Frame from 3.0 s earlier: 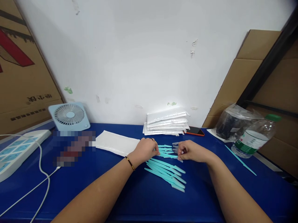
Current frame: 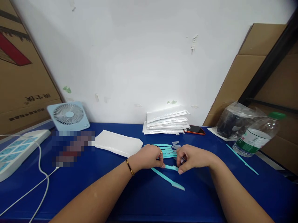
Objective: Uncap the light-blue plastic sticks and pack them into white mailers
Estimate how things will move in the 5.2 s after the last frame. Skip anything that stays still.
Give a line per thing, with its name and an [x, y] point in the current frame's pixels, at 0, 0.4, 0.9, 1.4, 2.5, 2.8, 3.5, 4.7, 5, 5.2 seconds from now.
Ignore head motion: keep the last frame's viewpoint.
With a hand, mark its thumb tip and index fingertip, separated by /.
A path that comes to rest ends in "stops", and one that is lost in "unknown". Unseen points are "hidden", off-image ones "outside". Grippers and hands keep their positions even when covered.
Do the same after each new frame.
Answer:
bunch of light-blue plastic sticks: [167, 153] [167, 153] [167, 153] [171, 158] [162, 159] stops
light-blue plastic stick: [167, 179] [167, 179] [167, 167] [174, 168] [163, 167] stops
left hand: [165, 168]/[161, 165] [166, 173]/[162, 162] [166, 167]/[163, 157] [173, 167]/[171, 150] [155, 143]/[158, 143] [155, 142]/[157, 143] [154, 140]/[154, 142] [155, 138]/[156, 141] [153, 144]/[153, 143] [158, 153]/[157, 150]
right hand: [180, 171]/[180, 167] [180, 158]/[182, 156] [182, 159]/[184, 158] [178, 142]/[177, 142] [170, 145]/[170, 145] [171, 143]/[171, 143] [179, 136]/[177, 136] [173, 135]/[172, 138] [176, 148]/[176, 147] [178, 152]/[177, 152]

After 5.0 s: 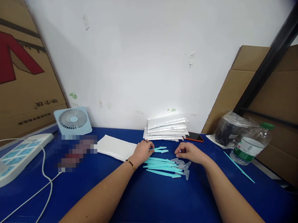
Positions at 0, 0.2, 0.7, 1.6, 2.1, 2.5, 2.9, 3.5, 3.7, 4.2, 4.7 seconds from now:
left hand: [154, 150]/[154, 149] [158, 159]/[158, 156] [155, 152]/[154, 152] [160, 164]/[158, 162] [155, 145]/[155, 147] [156, 146]/[155, 147] [155, 149]/[155, 147] [160, 161]/[158, 161] [160, 152]/[158, 154] [160, 150]/[158, 151] [159, 156]/[158, 151]
right hand: [176, 155]/[176, 154] [177, 159]/[177, 159] [177, 152]/[177, 153] [183, 164]/[181, 163] [178, 142]/[176, 142] [175, 142]/[174, 147] [178, 148]/[178, 148] [181, 147]/[181, 147] [182, 143]/[181, 144] [182, 142]/[181, 142] [181, 155]/[181, 154]

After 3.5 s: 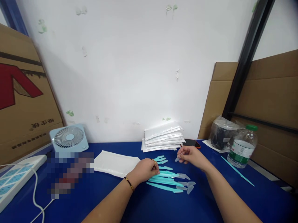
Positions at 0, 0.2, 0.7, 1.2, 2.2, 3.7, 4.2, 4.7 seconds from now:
left hand: [159, 174]/[158, 173] [159, 164]/[157, 166] [159, 161]/[157, 163] [158, 168]/[157, 163] [154, 159]/[154, 161] [159, 167]/[157, 167] [156, 167]/[155, 162] [154, 166]/[154, 168]
right hand: [179, 156]/[179, 156] [179, 152]/[178, 153] [178, 151]/[178, 151] [180, 164]/[180, 164] [181, 157]/[179, 157] [177, 158]/[176, 157] [177, 163]/[178, 162] [181, 171]/[180, 171]

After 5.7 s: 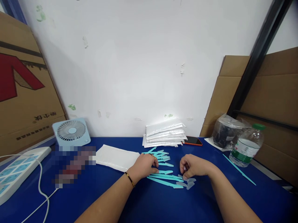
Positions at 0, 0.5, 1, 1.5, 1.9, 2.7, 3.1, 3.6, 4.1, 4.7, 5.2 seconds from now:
light-blue plastic stick: [165, 183] [165, 183] [165, 183] [165, 183] [165, 183] [165, 183] [165, 183] [165, 183] [165, 183] [165, 183] [165, 175]
clear plastic cap: hidden hidden hidden [179, 183] [179, 183] [179, 183] [179, 183] [179, 183] [179, 183] [179, 183] [183, 172]
left hand: [158, 171]/[157, 168] [155, 164]/[155, 167] [156, 163]/[156, 166] [161, 166]/[161, 165] [161, 170]/[159, 170] [160, 169]/[159, 169] [161, 174]/[160, 173] [161, 158]/[159, 159] [160, 157]/[158, 158] [158, 164]/[157, 161] [161, 178]/[159, 175]
right hand: [184, 177]/[183, 173] [179, 166]/[177, 167] [176, 165]/[174, 167] [183, 170]/[181, 168] [188, 175]/[185, 171] [176, 169]/[176, 170] [191, 187]/[187, 180] [182, 143]/[183, 143] [181, 144]/[182, 145] [176, 161]/[176, 161] [187, 178]/[180, 173]

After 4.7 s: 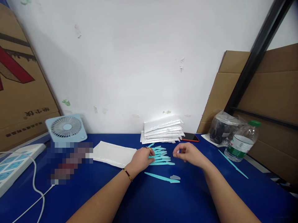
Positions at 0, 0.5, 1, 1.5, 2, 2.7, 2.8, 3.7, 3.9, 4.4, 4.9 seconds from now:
white bubble mailer: [115, 154] [115, 154] [115, 154] [115, 154] [115, 154] [115, 154] [115, 154] [115, 154] [115, 154] [134, 164] [139, 159]
bunch of light-blue plastic sticks: [161, 156] [161, 156] [161, 156] [161, 158] [167, 164] [167, 178] [174, 180] [177, 211] [174, 189] [190, 181] [197, 173]
light-blue plastic stick: [162, 178] [163, 170] [162, 170] hidden hidden hidden hidden hidden hidden hidden hidden
clear plastic cap: [175, 177] [180, 167] [171, 165] hidden hidden hidden hidden hidden hidden hidden hidden
left hand: [156, 160]/[155, 157] [158, 173]/[157, 171] [159, 172]/[157, 170] [162, 170]/[155, 148] [162, 169]/[163, 162] [173, 168]/[170, 173] [171, 173]/[168, 171] [161, 181]/[162, 179] [128, 184]/[143, 153] [129, 165]/[138, 154] [144, 184]/[141, 148]
right hand: [174, 157]/[173, 156] [184, 173]/[177, 168] [174, 170]/[171, 165] [175, 169]/[170, 161] [173, 171]/[166, 161] [159, 160]/[164, 159] [168, 172]/[172, 167] [171, 218]/[174, 210] [176, 203]/[180, 195] [192, 196]/[196, 187] [197, 185]/[201, 180]

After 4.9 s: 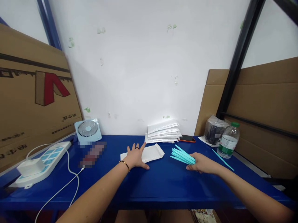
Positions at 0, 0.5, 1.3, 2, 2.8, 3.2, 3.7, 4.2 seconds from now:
white bubble mailer: [144, 154] [148, 153] [155, 147] [159, 169] [154, 161] [140, 159] [129, 135] [129, 134]
white bubble mailer: hidden hidden hidden hidden hidden [161, 122] [162, 122] [159, 132]
bunch of light-blue plastic sticks: [184, 156] [173, 151] [163, 134] hidden hidden hidden hidden hidden
left hand: [148, 170]/[145, 144] [142, 162]/[145, 151] [159, 155]/[157, 140] [157, 171]/[167, 163] [154, 183]/[151, 175] [153, 165]/[153, 163] [137, 136]/[135, 137] [146, 135]/[154, 136]
right hand: [187, 168]/[191, 166] [179, 156]/[179, 155] [171, 136]/[157, 127] [177, 182]/[172, 182] [170, 174]/[165, 173] [158, 167]/[157, 169] [178, 127]/[174, 122] [169, 135]/[163, 134]

